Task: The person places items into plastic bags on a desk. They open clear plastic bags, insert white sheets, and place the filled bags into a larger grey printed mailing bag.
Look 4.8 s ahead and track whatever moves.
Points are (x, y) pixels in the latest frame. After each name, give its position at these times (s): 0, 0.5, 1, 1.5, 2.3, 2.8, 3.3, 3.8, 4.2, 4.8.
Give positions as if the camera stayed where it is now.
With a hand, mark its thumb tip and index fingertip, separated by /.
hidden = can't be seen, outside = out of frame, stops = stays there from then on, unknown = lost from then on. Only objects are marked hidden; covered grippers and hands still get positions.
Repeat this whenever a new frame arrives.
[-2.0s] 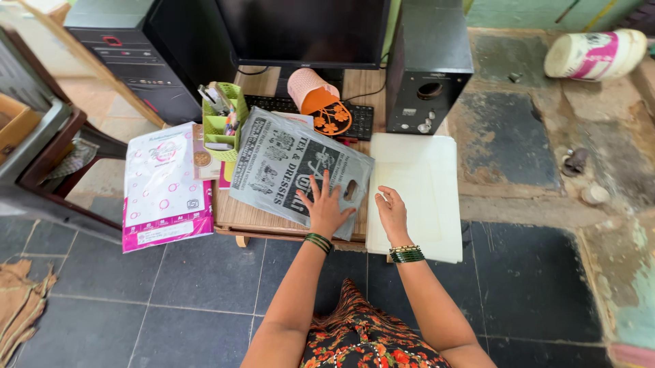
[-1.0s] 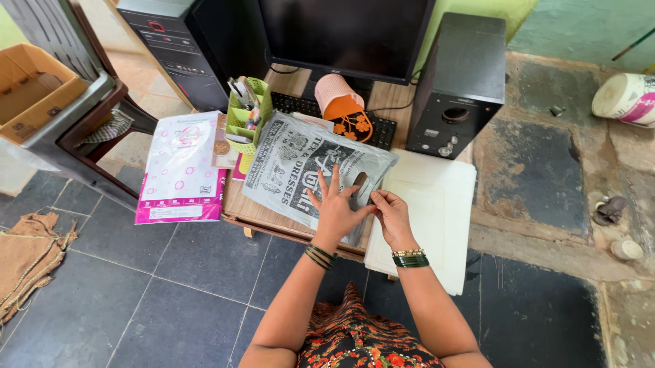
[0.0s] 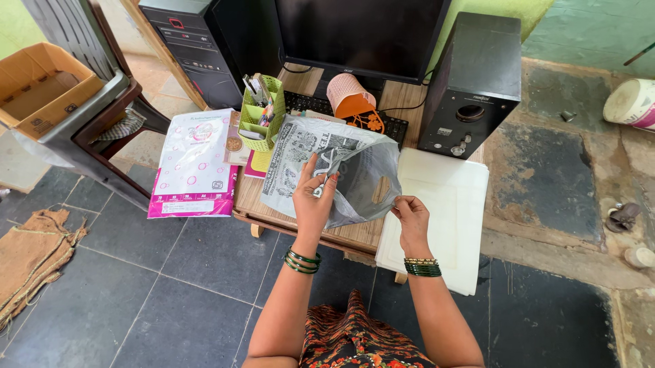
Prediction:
grey printed plastic bag: (330, 170) (343, 158) (358, 161) (353, 163) (358, 157) (347, 111) (338, 97) (338, 96) (336, 104) (337, 124)
left hand: (335, 179)/(335, 175) (378, 188)/(394, 186) (373, 180)/(373, 178) (367, 178)/(380, 164) (380, 190)/(391, 173) (380, 174)/(388, 154) (347, 149)/(357, 132) (326, 145)/(341, 128) (334, 153)/(344, 137) (344, 166)/(350, 164)
right hand: (399, 198)/(396, 200) (418, 205)/(417, 203) (405, 214)/(415, 211) (393, 210)/(397, 199) (404, 217)/(430, 208) (381, 180)/(380, 173) (362, 157)/(365, 148) (354, 161)/(362, 154) (357, 174)/(361, 171) (367, 188)/(374, 181)

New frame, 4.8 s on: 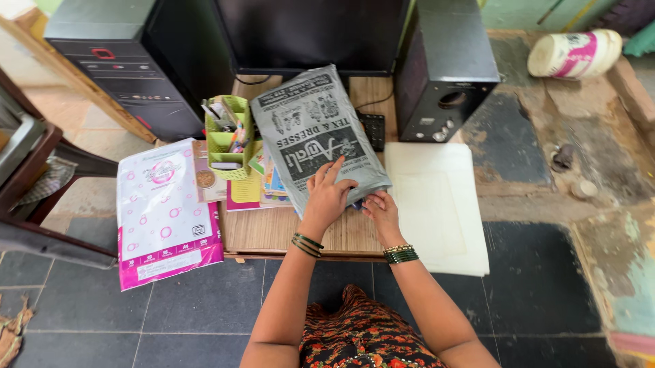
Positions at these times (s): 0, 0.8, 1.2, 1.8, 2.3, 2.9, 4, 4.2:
translucent white plastic sheet: (435, 204) (435, 204) (435, 204) (435, 204) (435, 209) (442, 210) (443, 213) (455, 213)
left hand: (348, 190)/(355, 186) (420, 235)/(424, 213) (432, 245)/(434, 221) (429, 251)/(426, 228) (428, 252)/(425, 231) (428, 253)/(423, 231) (416, 237)/(403, 226) (438, 241)/(428, 223)
right hand: (369, 201)/(373, 192) (459, 228)/(466, 219) (469, 239)/(486, 227) (471, 237)/(486, 225) (466, 236)/(483, 225) (474, 233)/(484, 222) (475, 239)/(471, 230) (476, 237)/(488, 216)

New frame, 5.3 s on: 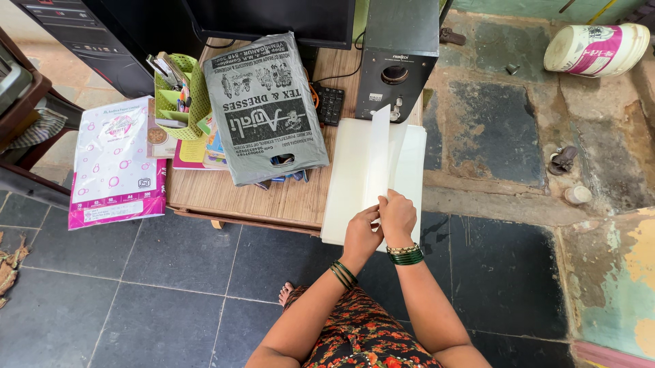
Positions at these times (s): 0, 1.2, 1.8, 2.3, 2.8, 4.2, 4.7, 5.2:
grey printed plastic bag: (264, 108) (261, 107) (262, 101) (252, 100) (259, 97) (265, 106) (232, 93) (239, 96)
translucent white plastic sheet: (383, 176) (316, 143) (280, 139) (302, 159) (304, 165) (307, 159) (263, 133) (254, 145)
left hand: (384, 223)/(384, 211) (294, 177)/(290, 151) (265, 167)/(267, 163) (261, 134)/(259, 126) (258, 112)/(259, 108) (283, 119)/(292, 121) (231, 142)/(215, 114) (217, 152)/(206, 125)
right hand: (380, 198)/(386, 199) (348, 163)/(342, 155) (320, 160)/(315, 152) (353, 184)/(359, 174) (345, 189)/(346, 180) (336, 180)/(332, 169) (286, 147)/(286, 140) (269, 162)/(275, 161)

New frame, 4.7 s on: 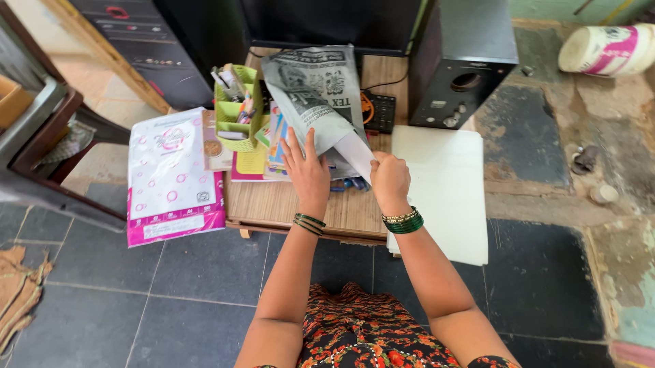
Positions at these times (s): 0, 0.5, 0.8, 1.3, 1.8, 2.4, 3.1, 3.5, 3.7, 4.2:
grey printed plastic bag: (315, 107) (319, 111) (320, 112) (322, 111) (321, 121) (315, 116) (316, 107) (317, 107) (314, 102) (316, 95)
translucent white plastic sheet: (350, 148) (337, 159) (334, 152) (333, 156) (330, 178) (321, 185) hidden hidden hidden hidden
left hand: (320, 158)/(310, 130) (301, 167)/(295, 141) (296, 177)/(291, 155) (334, 199)/(323, 173) (309, 190)/(296, 175) (312, 199)/(281, 179) (314, 189)/(318, 149) (314, 186)/(311, 143) (317, 182)/(315, 141) (320, 176)/(310, 136)
right hand: (373, 162)/(371, 155) (352, 177)/(357, 176) (344, 153)/(347, 151) (341, 149)/(349, 148) (349, 209)/(363, 190) (340, 204)/(351, 171) (340, 187)/(344, 152) (341, 184)/(350, 142) (347, 174)/(347, 139) (348, 166)/(364, 129)

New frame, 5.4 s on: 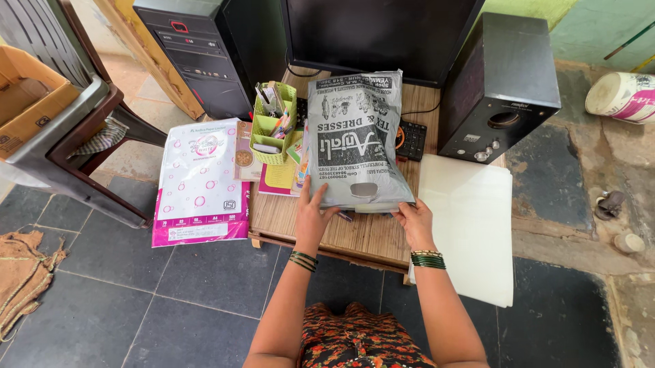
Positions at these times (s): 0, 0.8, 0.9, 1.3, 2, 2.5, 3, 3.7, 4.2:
grey printed plastic bag: (355, 141) (353, 149) (353, 152) (373, 146) (367, 174) (352, 184) (357, 159) (355, 161) (355, 170)
left hand: (338, 209)/(325, 185) (314, 211)/(311, 193) (313, 210)/(310, 191) (313, 179)/(311, 164) (312, 174)/(319, 162) (303, 197)/(311, 185) (302, 208)/(295, 201) (369, 161)/(356, 138) (374, 156)/(366, 131)
right hand: (401, 202)/(401, 195) (400, 204)/(406, 197) (410, 200)/(411, 195) (449, 160)/(448, 162) (461, 190)/(451, 195) (381, 212)/(370, 217) (391, 170)/(394, 154) (392, 169)/(387, 159) (387, 157)/(401, 137)

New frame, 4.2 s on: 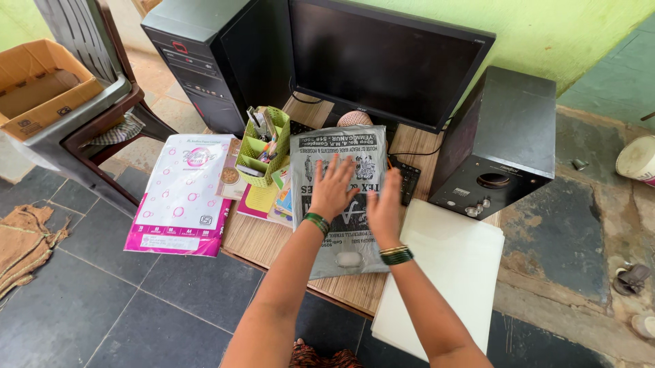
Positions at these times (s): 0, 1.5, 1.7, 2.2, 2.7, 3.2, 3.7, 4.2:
translucent white plastic sheet: (440, 278) (440, 278) (440, 278) (440, 278) (440, 278) (440, 278) (451, 278) (457, 284)
left hand: (357, 189)/(353, 163) (307, 244)/(288, 221) (307, 249)/(285, 224) (332, 293)/(315, 261) (373, 322)/(370, 300) (377, 329)/(377, 321) (384, 323)/(385, 311) (398, 336)/(401, 319)
right hand: (370, 193)/(388, 175) (395, 249)/(416, 235) (405, 258)/(429, 243) (434, 301)/(466, 291) (394, 323)/(411, 302) (393, 341)/(402, 318) (393, 340)/(400, 317) (399, 329)/(404, 314)

